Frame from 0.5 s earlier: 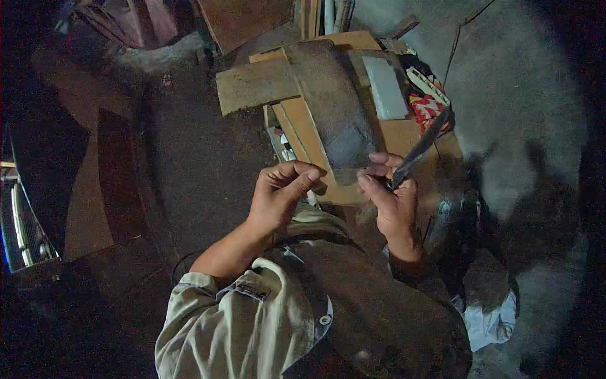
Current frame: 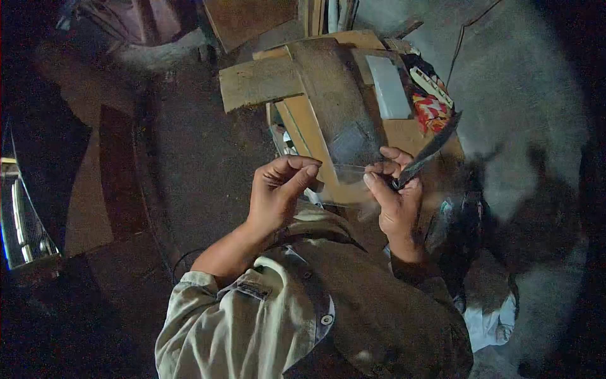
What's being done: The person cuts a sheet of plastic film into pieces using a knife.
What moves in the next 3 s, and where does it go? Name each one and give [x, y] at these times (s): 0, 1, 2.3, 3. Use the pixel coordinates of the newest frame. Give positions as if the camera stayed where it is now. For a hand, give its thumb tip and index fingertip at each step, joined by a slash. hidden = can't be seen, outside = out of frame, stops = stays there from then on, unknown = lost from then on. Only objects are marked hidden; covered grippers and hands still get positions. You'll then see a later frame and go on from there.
long dark-bladed knife: [413, 169] [394, 159] [376, 165] [373, 169]
clear plastic film sheet: [342, 186] [338, 200] [335, 220] [326, 189]
left hand: [312, 171]/[317, 166] [323, 186]/[324, 186] [327, 209]/[330, 202] [303, 159]/[305, 161]
right hand: [369, 176]/[383, 151] [353, 182]/[361, 157] [346, 196]/[349, 152] [351, 181]/[358, 152]

